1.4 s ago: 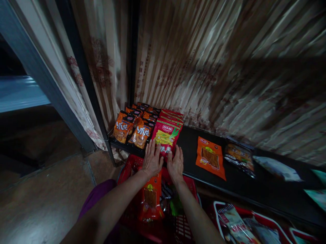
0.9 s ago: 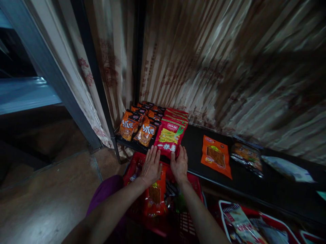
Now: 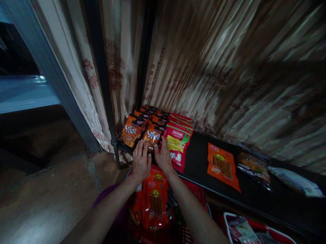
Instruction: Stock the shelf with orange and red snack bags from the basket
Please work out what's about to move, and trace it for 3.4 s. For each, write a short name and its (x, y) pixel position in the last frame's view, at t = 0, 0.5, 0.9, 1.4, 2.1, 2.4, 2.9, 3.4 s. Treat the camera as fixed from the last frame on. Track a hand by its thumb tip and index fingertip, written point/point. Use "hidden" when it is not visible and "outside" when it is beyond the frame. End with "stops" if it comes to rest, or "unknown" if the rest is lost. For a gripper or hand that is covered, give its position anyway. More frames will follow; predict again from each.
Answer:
left hand: (149, 154)/(148, 143) (152, 137)/(147, 126) (152, 135)/(147, 126) (152, 136)/(147, 126) (151, 135)/(147, 125) (152, 135)/(147, 125) (151, 135)/(147, 125) (152, 138)/(148, 128)
right hand: (156, 144)/(161, 136) (157, 139)/(163, 133) (156, 137)/(160, 132) (157, 134)/(161, 131) (162, 124)/(167, 124) (162, 125)/(167, 124) (158, 129)/(168, 127) (156, 131)/(166, 129)

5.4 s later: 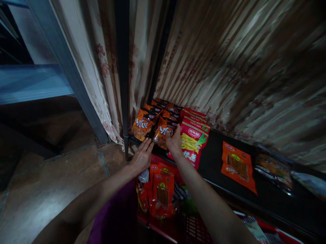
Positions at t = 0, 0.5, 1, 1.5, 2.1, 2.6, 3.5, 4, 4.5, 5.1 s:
left hand: (149, 154)/(154, 143) (144, 141)/(139, 127) (144, 133)/(139, 122) (142, 111)/(142, 113) (144, 108)/(143, 110) (146, 109)/(144, 111) (157, 122)/(156, 113) (188, 171)/(184, 153) (183, 167)/(183, 151) (185, 162)/(183, 147)

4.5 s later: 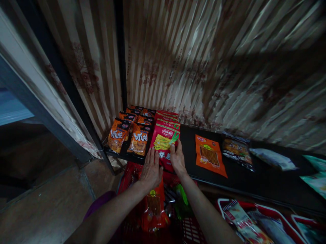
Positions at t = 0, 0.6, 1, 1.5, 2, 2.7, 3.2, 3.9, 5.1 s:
left hand: (160, 168)/(157, 153) (161, 162)/(158, 148) (161, 163)/(159, 148) (162, 165)/(162, 151) (160, 169)/(164, 156) (166, 159)/(168, 146) stops
right hand: (173, 144)/(178, 139) (171, 143)/(177, 139) (171, 143)/(175, 139) (176, 152)/(180, 146) (170, 158)/(172, 149) (171, 156)/(174, 147) unknown

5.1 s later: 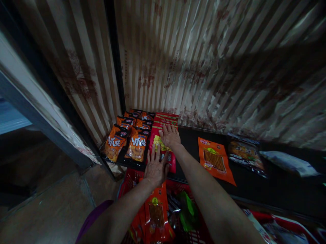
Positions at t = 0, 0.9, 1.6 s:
right hand: (161, 130)/(165, 125) (158, 121)/(161, 119) (157, 120)/(161, 118)

